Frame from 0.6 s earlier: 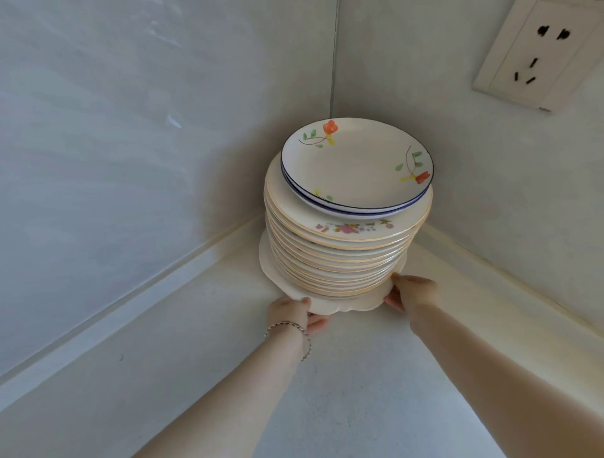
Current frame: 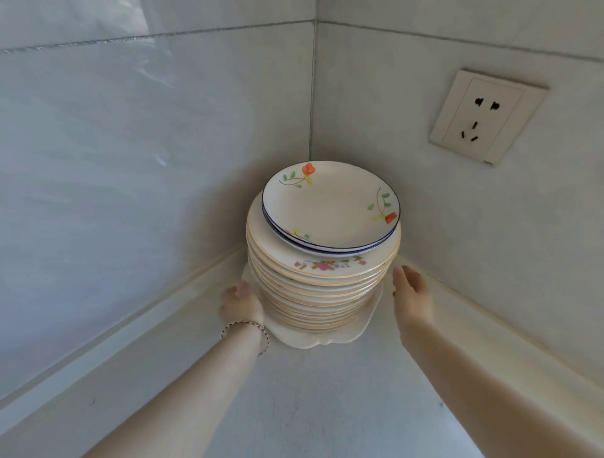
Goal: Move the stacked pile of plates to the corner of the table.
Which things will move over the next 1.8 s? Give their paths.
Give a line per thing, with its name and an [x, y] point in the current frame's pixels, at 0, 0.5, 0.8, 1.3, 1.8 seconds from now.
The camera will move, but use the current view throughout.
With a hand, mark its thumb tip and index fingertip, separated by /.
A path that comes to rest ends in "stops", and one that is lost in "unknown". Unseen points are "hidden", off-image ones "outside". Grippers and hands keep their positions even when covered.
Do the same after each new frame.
left hand: [244, 287]/[248, 292] [244, 253]/[265, 246] [220, 209]/[232, 207] [240, 200]/[244, 191] [255, 193]/[262, 179]
right hand: [394, 269]/[398, 267] [392, 233]/[356, 231] [425, 205]/[396, 207] [392, 194]/[365, 210] [381, 213]/[370, 190]

